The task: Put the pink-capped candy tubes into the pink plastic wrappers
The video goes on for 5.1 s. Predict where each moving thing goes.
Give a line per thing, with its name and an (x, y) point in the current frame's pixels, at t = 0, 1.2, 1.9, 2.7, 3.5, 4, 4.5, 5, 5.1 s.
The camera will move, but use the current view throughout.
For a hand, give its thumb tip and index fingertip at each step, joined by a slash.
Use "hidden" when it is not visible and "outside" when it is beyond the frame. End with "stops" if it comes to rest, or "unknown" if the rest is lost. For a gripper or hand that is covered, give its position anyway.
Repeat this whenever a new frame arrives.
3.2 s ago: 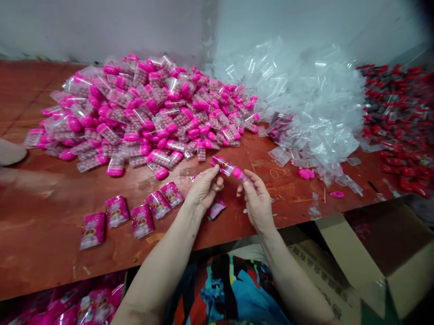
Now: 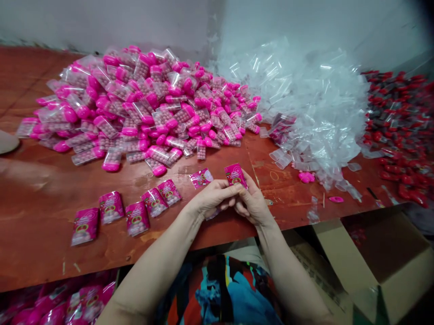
pink printed wrapper: (235, 176) (161, 175) stops
pink printed wrapper: (201, 178) (211, 162) (223, 167) (222, 167) (213, 160) (210, 161) (210, 160) (218, 165) (218, 168)
pink-capped candy tube: hidden hidden hidden hidden hidden hidden (234, 158) (235, 179) (237, 185)
left hand: (247, 187)/(237, 198) (213, 171)/(211, 174) (211, 151)/(220, 168) (228, 170)/(221, 180) (221, 163)/(214, 175) (214, 157)/(210, 171) (211, 162)/(207, 167) (217, 167)/(214, 175) (219, 170)/(215, 179)
right hand: (240, 188)/(234, 168) (215, 165)/(216, 169) (227, 164)/(231, 159) (227, 172)/(225, 173) (218, 162)/(219, 172) (224, 135)/(225, 131) (233, 161)/(232, 151) (242, 178)/(236, 171) (244, 183)/(239, 175)

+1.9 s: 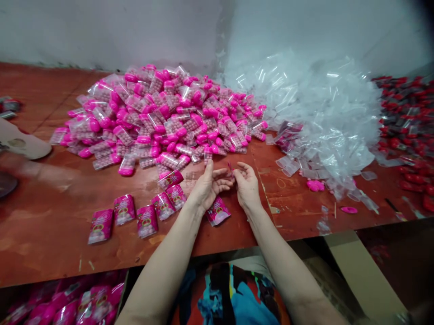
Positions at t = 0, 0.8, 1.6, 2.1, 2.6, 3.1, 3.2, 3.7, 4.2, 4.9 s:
pink printed wrapper: (230, 172) (229, 173) (221, 166) (217, 167) (218, 166) (225, 171) (225, 174) (233, 185) (230, 184) (233, 187)
pink-capped candy tube: hidden hidden hidden hidden (240, 164) (242, 185) (244, 191) (245, 193) (244, 204) (244, 204)
left hand: (219, 158)/(227, 173) (235, 176)/(228, 185) (228, 169)/(221, 181) (222, 163)/(217, 177) (219, 168)/(215, 173) (224, 173)/(221, 180) (226, 176)/(222, 184) (234, 185)/(231, 194) (247, 195)/(241, 200) (246, 198)/(246, 215)
right hand: (234, 170)/(238, 165) (234, 178)/(232, 178) (225, 168)/(226, 177) (231, 142)/(232, 137) (240, 167)/(239, 158) (249, 184)/(243, 177) (250, 189)/(246, 181) (249, 198)/(246, 188) (246, 203)/(240, 192) (247, 202)/(240, 191)

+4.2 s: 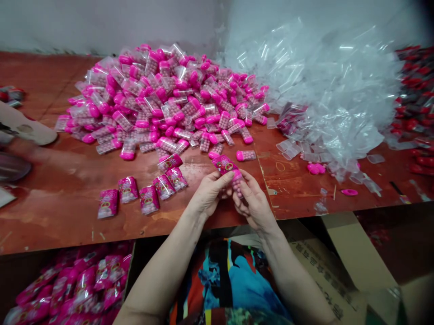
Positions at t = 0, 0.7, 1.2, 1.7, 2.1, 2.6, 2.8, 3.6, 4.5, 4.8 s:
pink printed wrapper: (224, 164) (227, 168) (230, 170) (231, 177) (173, 165) (139, 173) stops
pink printed wrapper: (213, 189) (213, 189) (213, 189) (213, 189) (213, 189) (212, 188) (213, 188) (230, 174) (228, 164) (225, 163)
left hand: (239, 173)/(234, 180) (238, 176)/(239, 193) (243, 179)/(236, 191) (242, 184)/(236, 197) (185, 173)/(185, 180) (209, 194)/(213, 190) (213, 197)/(215, 190) (232, 176)/(227, 182) (234, 164)/(227, 176) (228, 161)/(221, 171)
right hand: (239, 182)/(235, 173) (240, 181)/(235, 172) (237, 190)/(239, 173) (232, 192)/(235, 174) (237, 183)/(235, 173) (217, 188)/(221, 193) (218, 186)/(223, 195) (230, 179)/(231, 181) (232, 168)/(238, 181) (244, 158)/(238, 161)

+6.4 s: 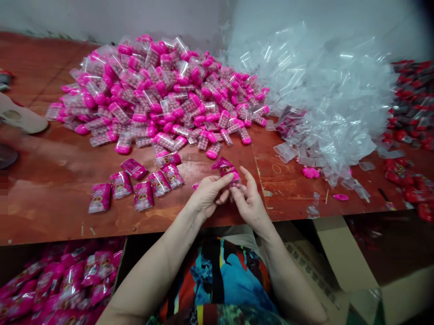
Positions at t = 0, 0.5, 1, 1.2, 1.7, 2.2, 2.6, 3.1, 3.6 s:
pink printed wrapper: (225, 168) (222, 163) (224, 167) (224, 166) (228, 168) (231, 174) (230, 175) (229, 178) (228, 179)
left hand: (238, 174)/(233, 189) (235, 170)/(231, 185) (239, 175)/(235, 187) (235, 171)/(231, 183) (242, 176)/(239, 188) (244, 182)/(242, 194) (241, 184)/(242, 192) (238, 178)/(232, 191) (235, 182)/(233, 195)
right hand: (231, 189)/(237, 168) (234, 186)/(236, 172) (232, 189)/(237, 170) (234, 189)/(237, 168) (240, 187)/(241, 168) (239, 187)/(239, 167) (235, 190)/(237, 169) (232, 191)/(235, 171) (231, 191)/(231, 172)

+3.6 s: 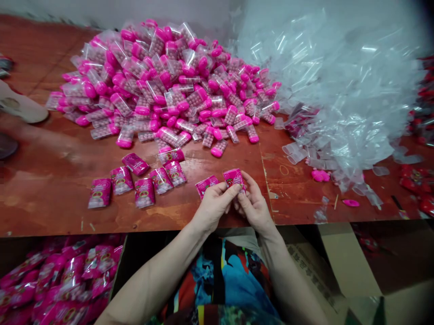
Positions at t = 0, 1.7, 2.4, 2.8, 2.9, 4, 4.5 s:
pink printed wrapper: (234, 180) (158, 173) stops
pink printed wrapper: (206, 185) (224, 181) (223, 172) (204, 160) (204, 159) (222, 159) (222, 165)
pink-capped candy tube: (219, 147) (219, 147) (219, 147) (217, 146) (217, 146) (239, 175) (243, 181)
left hand: (242, 184)/(239, 197) (227, 189)/(223, 193) (229, 170)/(217, 186) (209, 158)/(198, 165) (207, 157)/(197, 165) (220, 163)/(220, 168) (243, 172)/(235, 184)
right hand: (237, 193)/(237, 172) (228, 185)/(234, 175) (230, 169)/(223, 165) (223, 150)/(211, 146) (221, 150)/(213, 145) (239, 170)/(238, 161) (234, 185)/(243, 164)

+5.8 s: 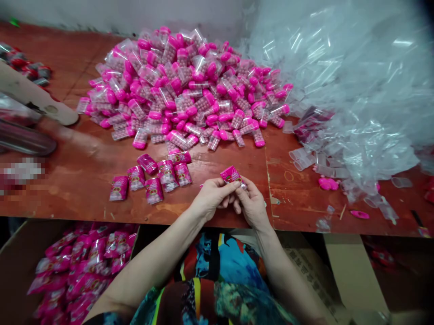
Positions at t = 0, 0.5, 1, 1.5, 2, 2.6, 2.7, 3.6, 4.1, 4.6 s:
pink printed wrapper: (231, 176) (196, 171) (166, 167) stops
pink printed wrapper: (216, 195) (216, 195) (215, 191) (217, 189) (226, 181) (226, 183) (227, 179) (213, 161) stops
pink-capped candy tube: (258, 138) (258, 138) (254, 150) (254, 179) (251, 187) (247, 177) (245, 170) (231, 176) (232, 175) (228, 175)
right hand: (234, 188)/(232, 176) (265, 152)/(257, 148) (256, 152)/(255, 148) (244, 181)/(248, 177) (234, 188)/(243, 184) (232, 176)/(242, 173) (240, 169)/(240, 167) (224, 181)/(230, 160) (228, 184)/(237, 163) (229, 179)/(233, 166)

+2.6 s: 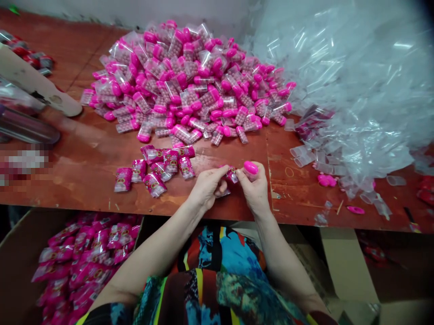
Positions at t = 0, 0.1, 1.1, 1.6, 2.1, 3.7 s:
pink printed wrapper: (231, 174) (232, 171) (219, 154) (222, 151) (220, 152) (223, 156)
pink-capped candy tube: (250, 170) (248, 164) (234, 169) (236, 168) (232, 168) (232, 171)
left hand: (232, 166)/(226, 179) (226, 162)/(224, 174) (230, 152)/(223, 170) (234, 156)/(224, 173) (234, 157)/(227, 172) (233, 160)/(225, 172)
right hand: (235, 169)/(245, 167) (244, 163)/(243, 161) (228, 174)/(234, 153) (231, 176)/(240, 157) (233, 172)/(236, 161) (232, 177)/(237, 165)

